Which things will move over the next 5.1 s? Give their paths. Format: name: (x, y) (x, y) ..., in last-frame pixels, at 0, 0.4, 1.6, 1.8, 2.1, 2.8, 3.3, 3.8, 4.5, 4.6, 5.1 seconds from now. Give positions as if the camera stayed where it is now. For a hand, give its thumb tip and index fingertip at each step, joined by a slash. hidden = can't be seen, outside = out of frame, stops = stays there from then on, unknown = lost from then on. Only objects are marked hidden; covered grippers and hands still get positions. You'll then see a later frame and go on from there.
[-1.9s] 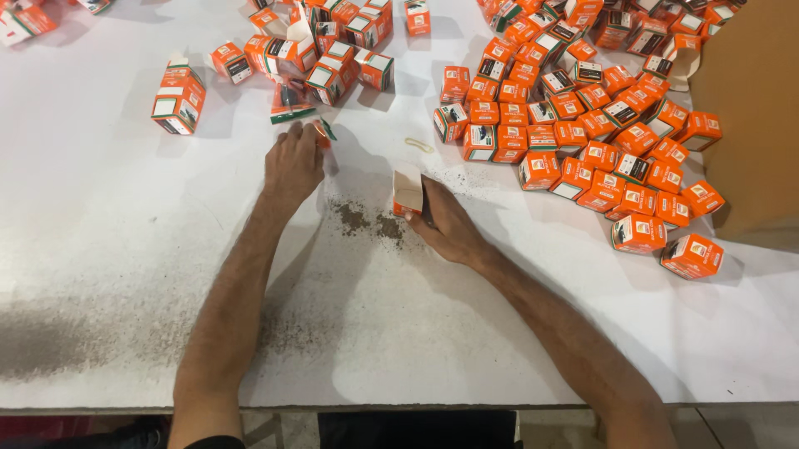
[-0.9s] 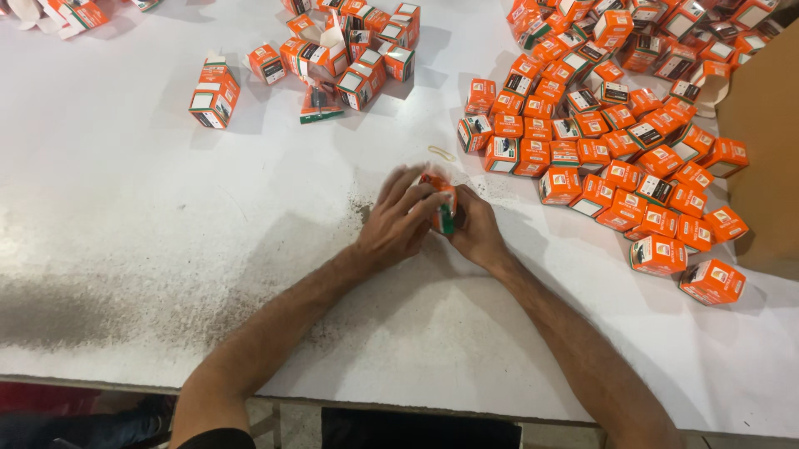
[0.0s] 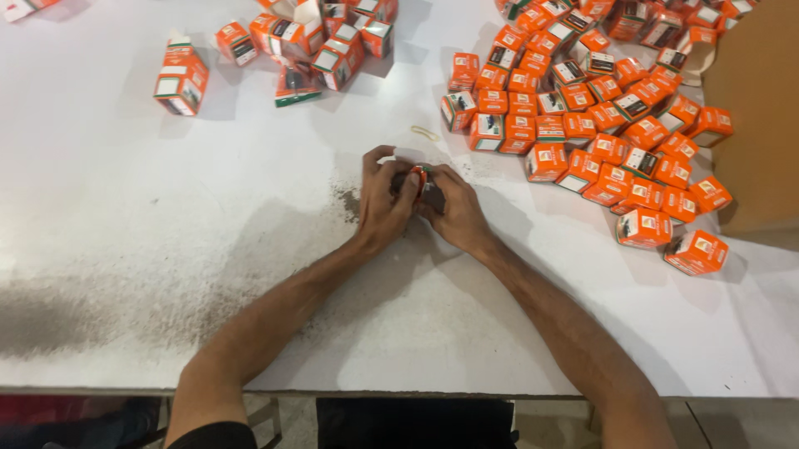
small orange product box: (421, 187) (419, 193) (415, 188) (412, 190) (415, 191) (410, 189) (484, 139) stops
small orange product box: (337, 59) (337, 59) (337, 59) (337, 59) (337, 59) (337, 59) (344, 49) (420, 153) (409, 180) (410, 181) (422, 193)
orange and green plastic packet: (296, 86) (296, 86) (296, 86) (296, 86) (296, 86) (296, 86) (296, 86) (296, 86) (299, 76) (301, 79) (400, 159)
left hand: (413, 177)/(406, 164) (416, 170)/(404, 169) (414, 196)/(421, 170) (410, 200)/(415, 177) (409, 204)/(411, 188) (403, 210)/(411, 192) (352, 61)/(320, 17) (432, 145)/(404, 96) (330, 97)/(303, 78) (330, 101)/(304, 81) (402, 176)/(390, 168)
right hand: (414, 208)/(420, 173) (412, 206)/(429, 162) (413, 206)/(433, 180) (412, 205)/(435, 179) (410, 206)/(433, 177) (404, 210)/(411, 163) (454, 164)/(466, 129) (419, 178)/(425, 147) (405, 197)/(418, 157) (405, 198)/(417, 159) (407, 216)/(413, 188)

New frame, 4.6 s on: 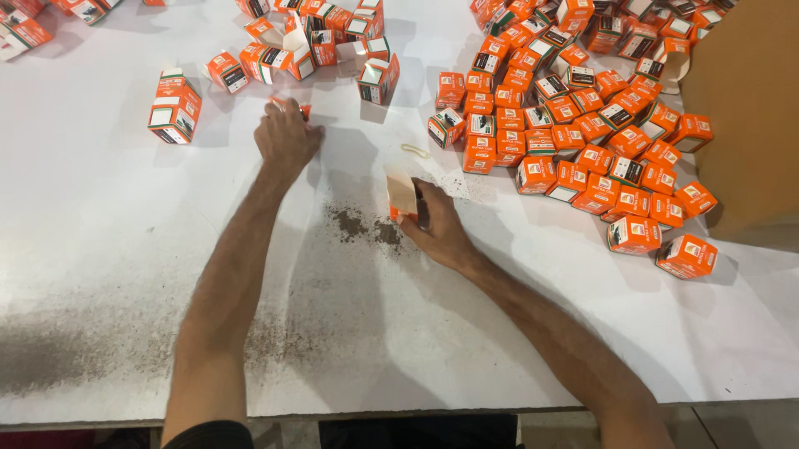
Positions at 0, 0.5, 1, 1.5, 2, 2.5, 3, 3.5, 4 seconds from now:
small orange product box: (402, 201) (414, 212) (414, 216) (404, 214) (397, 214) (398, 218) (400, 215) (398, 217) (390, 218)
orange and green plastic packet: (291, 109) (389, 187) (400, 202) (398, 206) hidden hidden hidden hidden hidden
left hand: (321, 125)/(295, 108) (393, 199)/(381, 192) (405, 224)/(404, 190) (392, 199)/(389, 198) (392, 198)/(386, 198) (399, 201)/(399, 197) (395, 222)/(400, 204) (393, 223)/(396, 213) (383, 236)/(391, 222)
right hand: (398, 218)/(407, 179) (400, 235)/(405, 208) (407, 234)/(408, 198) (394, 236)/(407, 194) (398, 232)/(405, 199) (400, 233)/(406, 209) (401, 228)/(424, 202) (402, 232)/(411, 194) (397, 237)/(392, 191)

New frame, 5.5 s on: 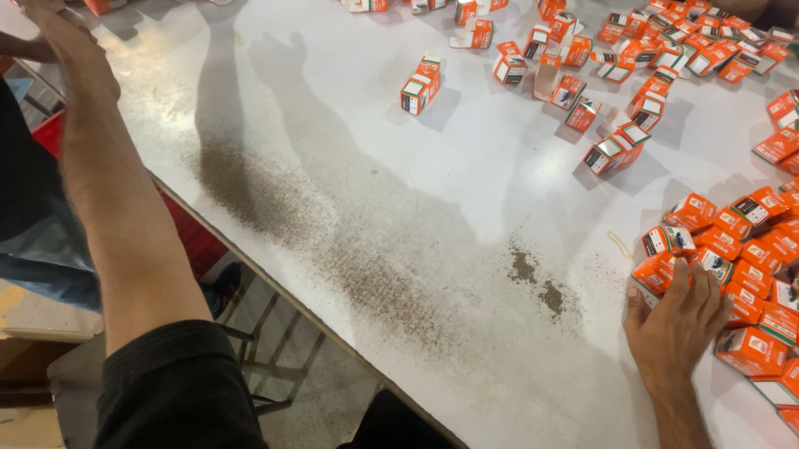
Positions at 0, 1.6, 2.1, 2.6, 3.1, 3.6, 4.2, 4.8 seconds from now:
stack of flat orange cartons: hidden hidden hidden hidden (426, 186) (653, 308) (668, 301) (678, 302)
stack of flat orange cartons: hidden hidden hidden hidden hidden hidden (702, 335) (718, 339)
right hand: (631, 290)/(678, 272) (634, 286)/(681, 260) (637, 289)/(685, 263) (635, 289)/(681, 262) (639, 294)/(689, 269) (624, 313)/(613, 288) (679, 341)/(684, 307) (671, 333)/(722, 312)

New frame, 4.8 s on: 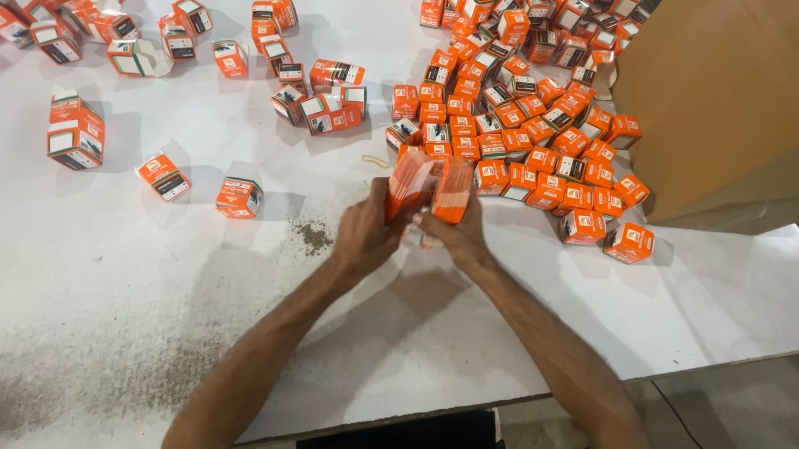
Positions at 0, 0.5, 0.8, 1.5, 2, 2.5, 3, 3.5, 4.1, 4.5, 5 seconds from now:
stack of flat orange cartons: (409, 187) (384, 207) (323, 136) (416, 223) (393, 226) (379, 217) (386, 197) (405, 197) (398, 205) (407, 202) (392, 211)
stack of flat orange cartons: (452, 193) (518, 166) (428, 219) (518, 226) stops
orange folding carton: hidden hidden hidden hidden hidden hidden hidden (396, 223) (370, 221) (381, 232) (352, 223)
left hand: (408, 211)/(390, 187) (388, 221)/(393, 197) (315, 159)/(312, 153) (410, 239)/(411, 199) (392, 235)/(374, 192) (399, 235)/(371, 192) (367, 215)/(339, 179) (360, 209)/(356, 198) (349, 205)/(345, 189) (361, 206)/(358, 200) (350, 208)/(337, 201)
right hand: (422, 215)/(441, 172) (481, 187)/(503, 143) (429, 252)/(442, 185) (434, 253)/(414, 208) (380, 259)/(374, 225) (373, 267)/(377, 189) (378, 230)/(370, 205) (400, 219)/(378, 199) (364, 242)/(377, 198) (384, 227)/(380, 203) (360, 249)/(380, 199)

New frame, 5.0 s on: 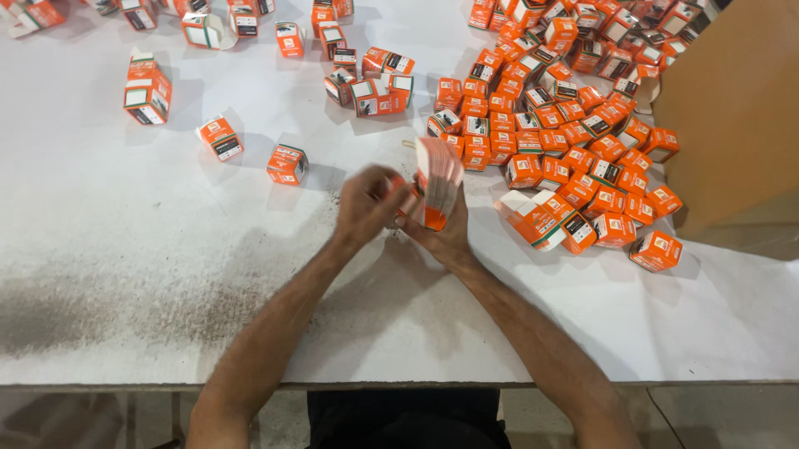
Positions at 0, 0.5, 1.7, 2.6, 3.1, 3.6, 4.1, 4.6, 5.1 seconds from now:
orange folding carton: (397, 196) (188, 32) (188, 32) hidden hidden hidden hidden hidden hidden
orange folding carton: hidden hidden (422, 201) (384, 170) hidden hidden hidden hidden hidden
orange folding carton: hidden hidden hidden hidden hidden (432, 203) (413, 194) (415, 209) (378, 160)
left hand: (398, 182)/(386, 174) (407, 195)/(405, 183) (407, 178)/(405, 174) (378, 166)/(366, 162) (403, 198)/(402, 190) (399, 187)/(399, 178) (398, 181)/(398, 185) (399, 178)/(399, 176) (378, 170)/(366, 161)
right hand: (404, 219)/(427, 176) (423, 216)/(414, 191) (429, 197)/(424, 174) (414, 205)/(423, 176) (430, 207)/(418, 188) (440, 200)/(418, 184) (410, 214)/(420, 178) (418, 207)/(417, 182) (418, 203)/(420, 175)

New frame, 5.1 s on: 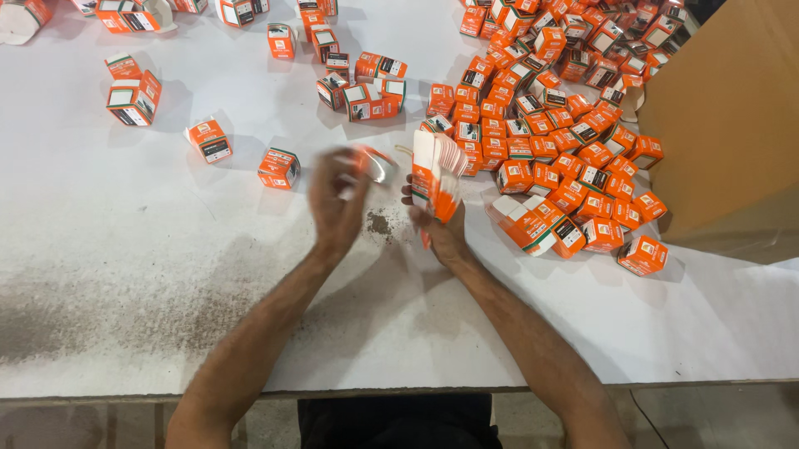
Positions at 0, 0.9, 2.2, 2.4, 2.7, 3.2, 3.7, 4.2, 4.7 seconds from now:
stack of flat orange cartons: (436, 182) (435, 195) (437, 190) (433, 188) (426, 203) (434, 190) (429, 204) (419, 201) (434, 198)
orange folding carton: (372, 166) (212, 79) hidden hidden hidden hidden hidden hidden hidden
orange folding carton: hidden (412, 216) (406, 201) (276, 75) outside hidden hidden hidden hidden
orange folding carton: hidden hidden hidden hidden hidden (419, 250) (406, 237) (401, 216) (411, 221)
left hand: (372, 176)/(360, 166) (398, 195)/(394, 170) (390, 185)/(382, 179) (348, 171)/(339, 144) (402, 201)/(405, 186) (411, 209)/(409, 188) (400, 198)/(402, 178) (387, 194)/(380, 176) (397, 188)/(396, 187)
right hand: (411, 209)/(413, 181) (409, 219)/(407, 187) (407, 212)/(417, 183) (413, 208)/(411, 188) (413, 220)/(409, 198) (427, 204)/(408, 196) (410, 222)/(398, 204) (396, 232)/(406, 186) (416, 215)/(408, 192)

